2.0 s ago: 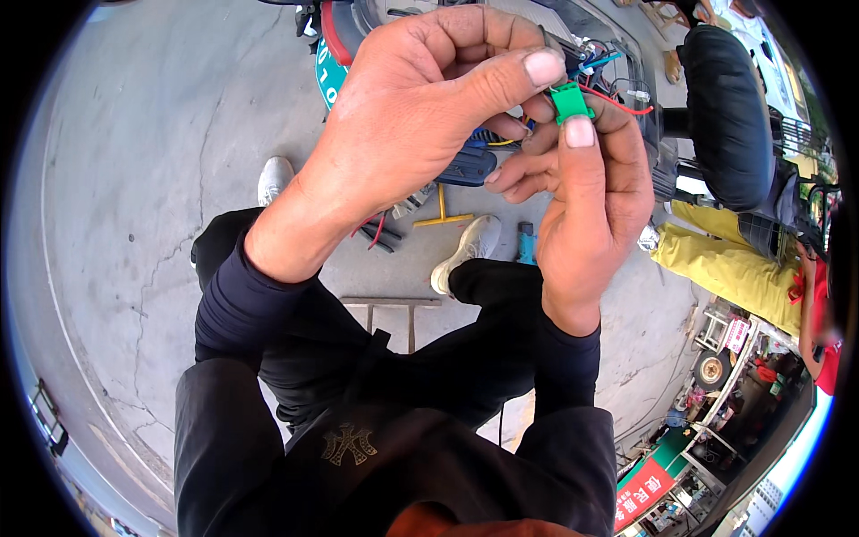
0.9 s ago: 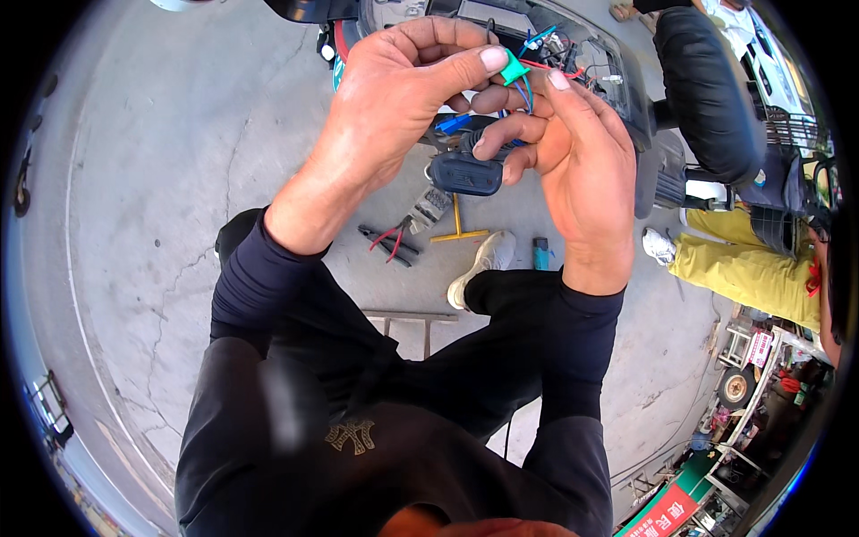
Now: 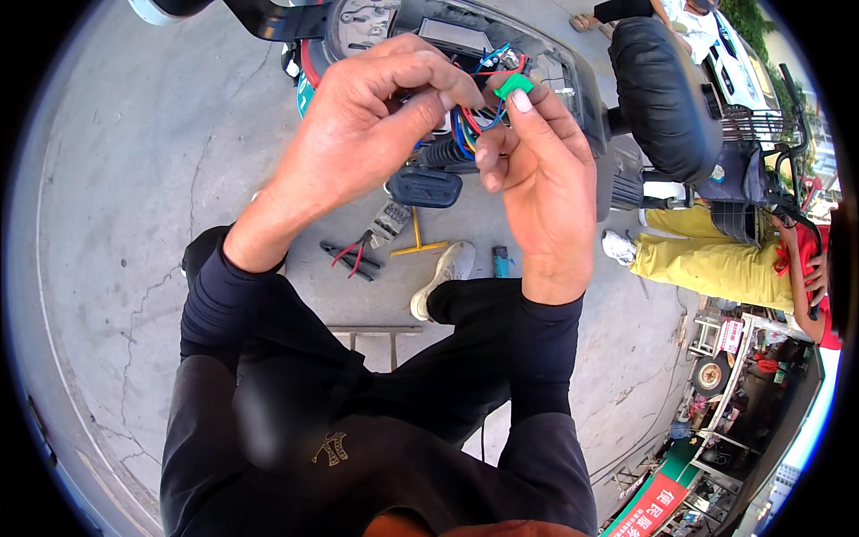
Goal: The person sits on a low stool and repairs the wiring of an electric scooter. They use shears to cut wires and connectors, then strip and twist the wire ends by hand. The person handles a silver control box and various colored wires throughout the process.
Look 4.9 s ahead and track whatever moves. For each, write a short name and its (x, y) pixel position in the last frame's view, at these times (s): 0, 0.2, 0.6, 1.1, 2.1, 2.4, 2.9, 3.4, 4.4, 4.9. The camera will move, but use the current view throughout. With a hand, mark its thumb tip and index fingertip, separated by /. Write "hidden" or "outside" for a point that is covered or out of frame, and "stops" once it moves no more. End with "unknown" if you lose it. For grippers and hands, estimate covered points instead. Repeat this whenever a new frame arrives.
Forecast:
green plastic wire connector: (514, 86) (520, 84) (521, 92) (532, 128) (396, 24) (394, 40) (491, 86) (545, 124) (543, 124) (545, 136)
large metal shears: hidden hidden hidden hidden (438, 384) (437, 375) (485, 368) (569, 296) (537, 258) (537, 268)
thin blue wire: (494, 118) (497, 114) (495, 106) (500, 123) hidden hidden hidden (512, 124) (511, 127) (511, 136)
left hand: (453, 101)/(460, 89) (462, 113)/(475, 99) (477, 124)/(476, 110) (481, 119)/(490, 106) (349, 39)/(344, 26) (357, 46)/(351, 48) (432, 88)/(426, 84) (494, 133)/(491, 126) (496, 143)/(496, 130) (492, 140)/(498, 123)
right hand: (529, 95)/(500, 80) (527, 96)/(506, 75) (524, 105)/(518, 85) (569, 145)/(557, 124) (426, 396)/(442, 394) (433, 386)/(441, 383) (475, 370)/(484, 366) (535, 341)/(542, 300) (511, 276)/(528, 265) (512, 292)/(529, 265)

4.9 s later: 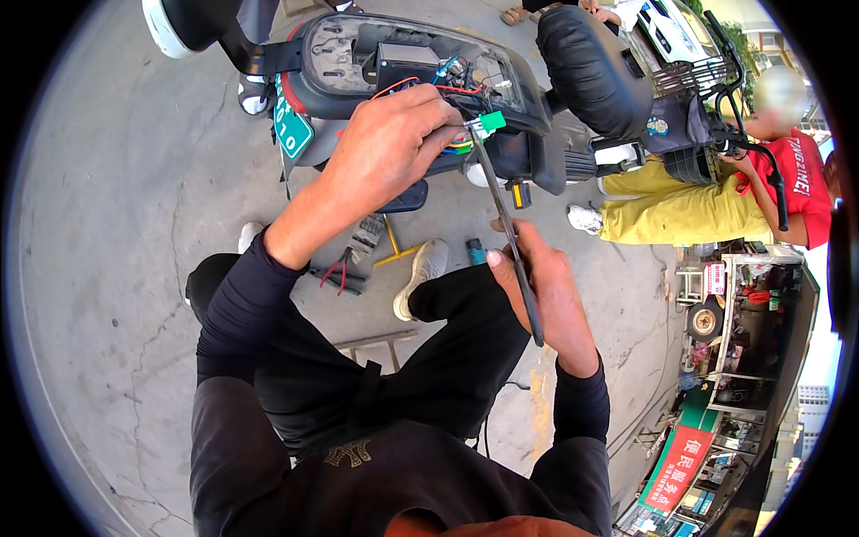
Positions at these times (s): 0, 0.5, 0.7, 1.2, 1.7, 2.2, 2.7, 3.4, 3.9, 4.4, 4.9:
green plastic wire connector: (493, 121) (483, 116) (496, 121) (490, 143) (461, 164) stops
large metal shears: (509, 231) (511, 217) (514, 223) (467, 211) (486, 220) (492, 198) (484, 155) (479, 151) (477, 154) (471, 163) hidden
thin blue wire: (466, 128) (462, 126) (471, 127) (445, 124) (418, 104) (436, 107) (433, 111) (437, 116) (436, 120) (436, 105) (382, 92)
left hand: (452, 134)/(453, 119) (448, 133)/(452, 117) (457, 136)/(457, 124) (428, 127)/(429, 119) (405, 101)/(412, 99) (419, 100)/(427, 94) (428, 109)/(437, 94) (434, 109)/(443, 97) (434, 116)/(440, 116) (428, 99)/(435, 100) (371, 87)/(379, 81)
right hand: (493, 255)/(502, 231) (498, 242)/(515, 239) (497, 245)/(513, 247) (465, 238)/(479, 235) (470, 260)/(499, 212) (482, 224)/(511, 182) (500, 190)/(506, 132) (495, 188)/(497, 133) (493, 189)/(496, 137) (467, 184)/(480, 140) (472, 331)/(479, 321)

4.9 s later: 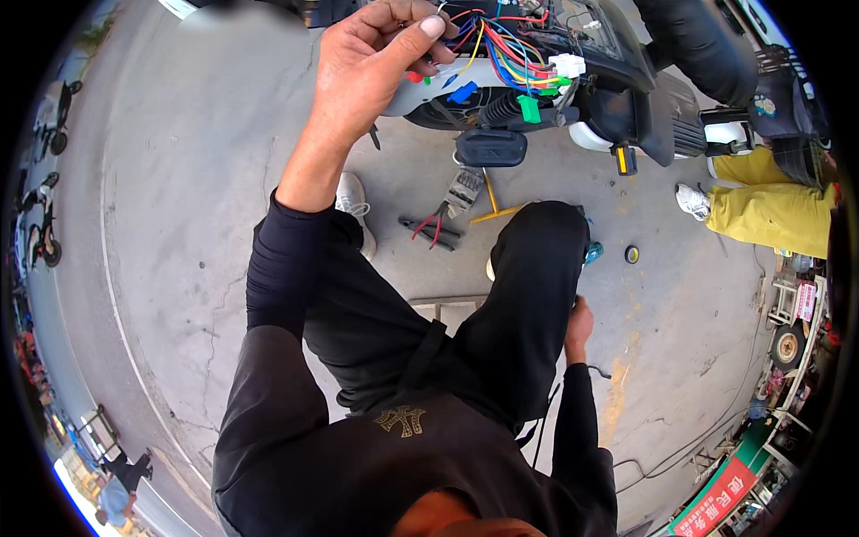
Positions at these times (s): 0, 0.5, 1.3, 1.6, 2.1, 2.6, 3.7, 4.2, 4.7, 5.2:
thin blue wire: (450, 30) (468, 15) (438, 20) outside outside outside (488, 2) (491, 10) (499, 30) (516, 53)
thin black wire with stripped end: (442, 8) (455, 0) hidden hidden hidden (486, 2) (480, 5) (484, 6) (497, 15) (519, 23)
left hand: (435, 24)/(446, 19) (452, 12)/(459, 9) (405, 3)/outside (411, 18)/(419, 10) outside (476, 11)/(475, 2) (466, 4)/(476, 1) (475, 10)/(485, 9) (492, 19)/(501, 21) (504, 41)/(514, 34)
right hand: (568, 308)/(577, 299) (528, 57)/(540, 11) (476, 24)/(478, 23) (463, 4)/(466, 4) (485, 2)/(484, 7) outside/(495, 3) (499, 10)/(490, 8) (491, 18)/(485, 21) (512, 30)/(508, 4) (552, 55)/(543, 30)

